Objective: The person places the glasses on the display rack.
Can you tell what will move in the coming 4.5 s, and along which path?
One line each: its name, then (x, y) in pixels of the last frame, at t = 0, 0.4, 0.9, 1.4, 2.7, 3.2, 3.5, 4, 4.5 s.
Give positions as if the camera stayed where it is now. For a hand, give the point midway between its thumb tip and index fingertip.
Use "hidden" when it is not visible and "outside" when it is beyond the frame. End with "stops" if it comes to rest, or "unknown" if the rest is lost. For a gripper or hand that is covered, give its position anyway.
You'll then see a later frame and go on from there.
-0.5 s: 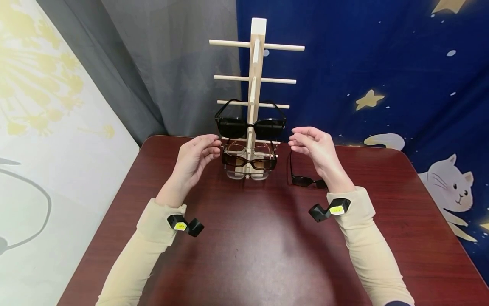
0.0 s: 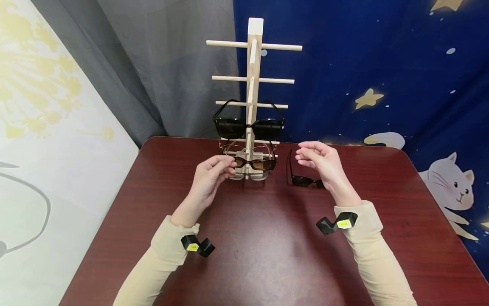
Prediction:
black sunglasses: (313, 181) (313, 181) (313, 181) (313, 181) (315, 181) (320, 181) (326, 180) (339, 176) (350, 166)
left hand: (227, 160) (251, 173) (277, 184) (288, 184) (290, 174) (294, 174) (299, 171) (306, 165) (312, 153)
right hand: (296, 148) (304, 156) (316, 165) (327, 172) (335, 176) (342, 177) (350, 175) (367, 168) (387, 157)

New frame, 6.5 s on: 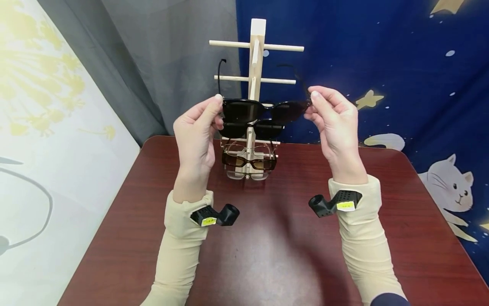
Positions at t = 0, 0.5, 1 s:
black sunglasses: (266, 106) (254, 96) (252, 97)
left hand: (217, 97) (208, 83) (208, 85)
right hand: (308, 90) (290, 81) (287, 84)

